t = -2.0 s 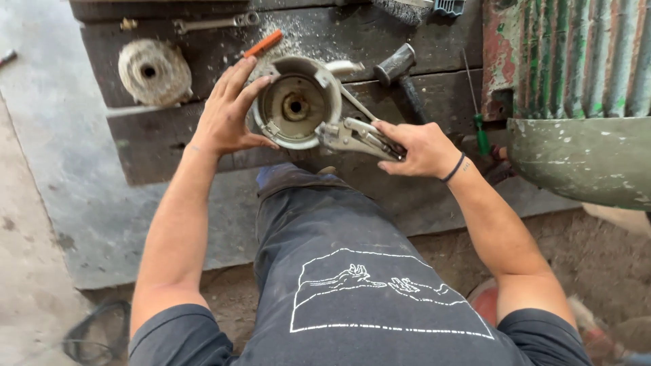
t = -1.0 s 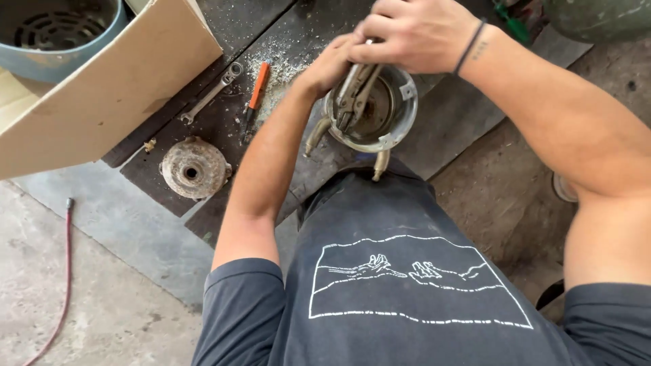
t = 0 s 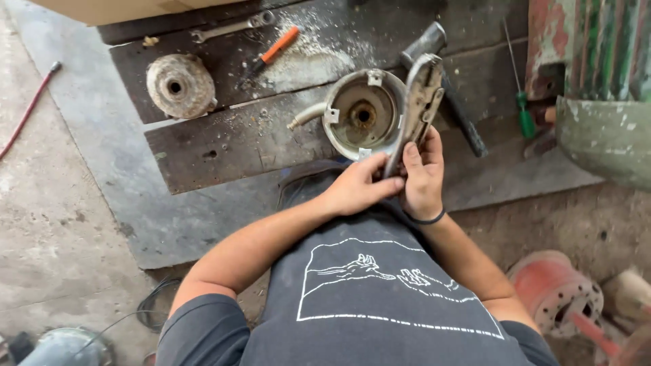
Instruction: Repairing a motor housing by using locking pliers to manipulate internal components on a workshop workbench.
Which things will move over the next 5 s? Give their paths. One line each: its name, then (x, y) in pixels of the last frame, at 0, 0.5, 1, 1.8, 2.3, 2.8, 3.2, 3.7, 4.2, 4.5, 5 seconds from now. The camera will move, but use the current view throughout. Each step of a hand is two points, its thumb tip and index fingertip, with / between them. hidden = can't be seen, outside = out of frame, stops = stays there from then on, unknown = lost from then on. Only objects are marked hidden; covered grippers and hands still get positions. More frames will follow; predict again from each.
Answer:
steel locking pliers: (418, 110) (296, 107) (256, 98) (263, 101) (281, 114) (307, 166) (323, 181) (286, 152) (265, 223) (270, 224) (266, 207)
round corroded metal end cover: (180, 86) (180, 86) (180, 86) (180, 86) (185, 87) (231, 162) (233, 199) (188, 145) (251, 132) stops
left hand: (398, 187)/(391, 178) (312, 161)/(314, 172) (260, 151)/(261, 168) (226, 137)/(222, 124) (202, 117)/(169, 48) (173, 168)/(210, 139) (184, 219)/(215, 183) (191, 187)/(159, 115) (243, 165)/(256, 117) (246, 170)/(265, 124) (239, 202)/(245, 188)
right hand: (415, 143)/(419, 123) (311, 126)/(306, 110) (268, 118)/(269, 114) (265, 128)/(280, 100) (279, 165)/(285, 123) (312, 202)/(310, 163) (324, 217)/(318, 190) (274, 183)/(274, 165) (262, 245)/(265, 237) (268, 259)/(269, 241) (274, 241)/(266, 215)

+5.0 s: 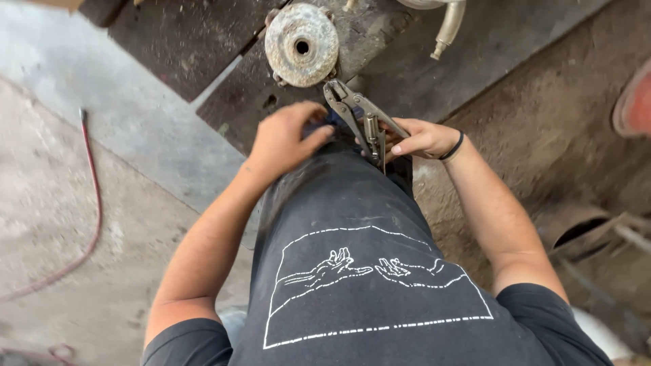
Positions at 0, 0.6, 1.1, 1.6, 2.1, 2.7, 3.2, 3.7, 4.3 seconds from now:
steel locking pliers: (364, 119) (376, 143) (433, 151) (390, 116) (296, 23) outside stops
round corroded metal end cover: (301, 45) (301, 45) (307, 32) (287, 74) (275, 84) (305, 73) (302, 70) (302, 65) (301, 63)
left hand: (331, 129)/(327, 111) (348, 142)/(340, 125) (335, 83)/outside (282, 109)/(259, 24) (211, 78)/(258, 56) (267, 68)/(264, 70) (275, 80)/(259, 47) (322, 98)/(299, 26) (329, 91)/(293, 24)
right hand: (390, 153)/(364, 131) (390, 157)/(369, 136) (422, 156)/(412, 132) (389, 134)/(392, 89) (337, 78)/(337, 44) (339, 70)/(335, 55) (331, 52)/(328, 26) (349, 67)/(348, 53) (330, 75)/(335, 56)

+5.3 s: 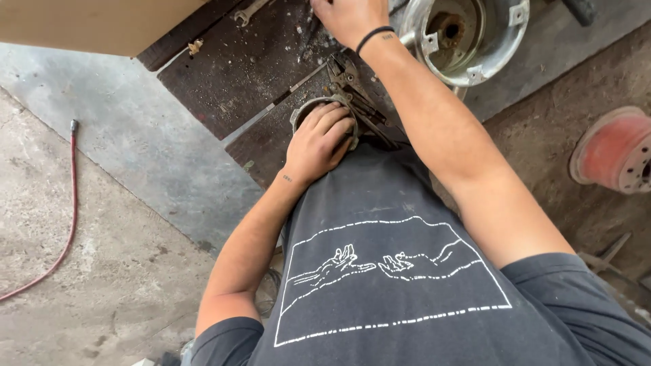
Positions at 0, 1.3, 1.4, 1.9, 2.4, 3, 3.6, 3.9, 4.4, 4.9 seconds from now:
round corroded metal end cover: (323, 123) (332, 130) (332, 130) (336, 135) stops
orange-handled punch: hidden (373, 81) (373, 80) (369, 88) (371, 93) (377, 91) (379, 97) (377, 99) (362, 88) (337, 74)
left hand: (353, 133)/(353, 120) (354, 95)/(363, 71) (354, 94)/(363, 71) (350, 100)/(358, 78) (351, 100)/(360, 79) (343, 95)/(350, 78) (324, 115)/(347, 91) (345, 112)/(354, 93) (350, 98)/(355, 83) (319, 86)/(320, 72)
right hand: outside/(332, 17) (371, 91)/(377, 74) (369, 91)/(376, 74) (367, 98)/(374, 78) (370, 102)/(375, 83) (375, 97)/(377, 76) (377, 101)/(380, 86) (374, 104)/(377, 86) (361, 94)/(361, 89) (359, 95)/(365, 65)

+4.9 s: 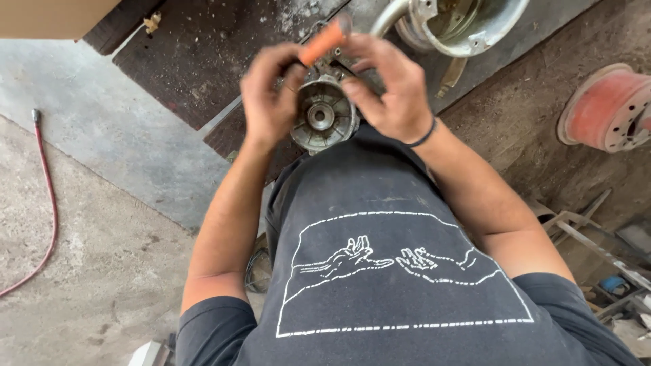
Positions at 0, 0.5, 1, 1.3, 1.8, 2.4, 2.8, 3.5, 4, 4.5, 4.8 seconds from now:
steel locking pliers: (339, 67) (349, 68) (388, 89) (440, 129) (396, 122) (383, 145) (385, 144) (389, 153) (384, 144) (379, 132) (378, 125)
round corroded metal end cover: (323, 117) (323, 117) (314, 117) (292, 106) (309, 118) (315, 111) (314, 117) (302, 103) (297, 97) stops
orange-handled punch: (317, 48) (242, 42) (240, 55) stops
left hand: (297, 64)/(298, 48) (257, 67)/(237, 47) (295, 118)/(289, 99) (287, 119)/(274, 110) (320, 156)/(317, 96) (321, 147)/(329, 85) (316, 154)/(335, 97) (306, 142)/(324, 81) (355, 157)/(352, 135) (366, 127)/(371, 135) (360, 113)/(368, 120)
right hand: (345, 74)/(349, 38) (374, 122)/(384, 77) (403, 134)/(395, 114) (400, 161)/(403, 146) (399, 162)/(390, 148) (379, 188)/(378, 152) (379, 185)/(386, 142) (390, 195)/(380, 150) (393, 189)/(374, 152) (414, 144)/(394, 140) (413, 128)/(393, 124)

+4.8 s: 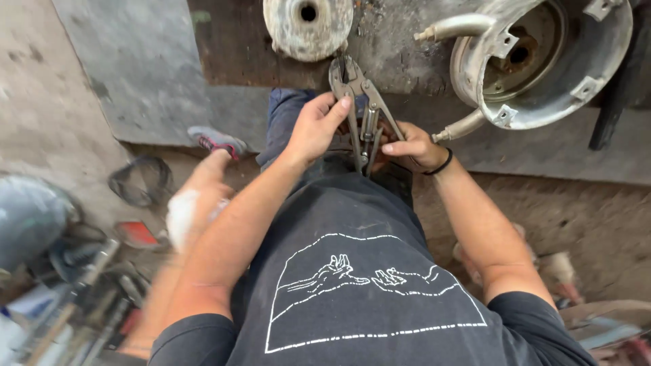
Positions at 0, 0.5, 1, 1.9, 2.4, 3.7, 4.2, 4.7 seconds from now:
steel locking pliers: (360, 110) (367, 112) (370, 104) (372, 92) (367, 91) (339, 104) (356, 114) (357, 109)
left hand: (349, 93)/(349, 108) (352, 93)/(354, 111) (346, 89)/(349, 102) (355, 83)/(360, 95) (348, 83)/(352, 97) (318, 89)/(322, 99) (340, 112)/(341, 109) (345, 107)/(346, 105)
right hand: (381, 148)/(367, 132) (386, 147)/(376, 122) (418, 143)/(402, 107) (418, 120)/(411, 101) (428, 112)/(417, 98) (349, 136)/(342, 127) (348, 137)/(347, 124) (353, 140)/(351, 127)

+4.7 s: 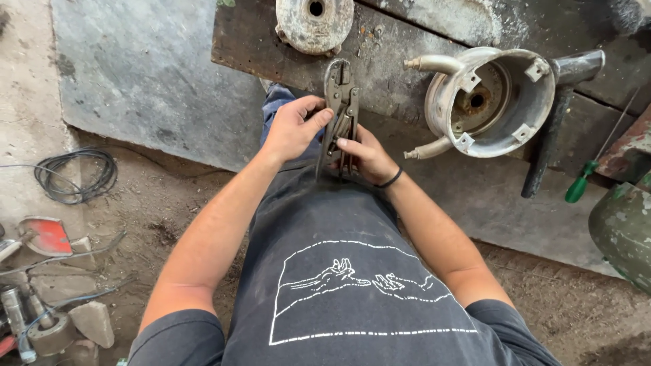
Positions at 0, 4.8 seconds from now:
right hand: (333, 140)/(332, 132) (336, 119)/(328, 144)

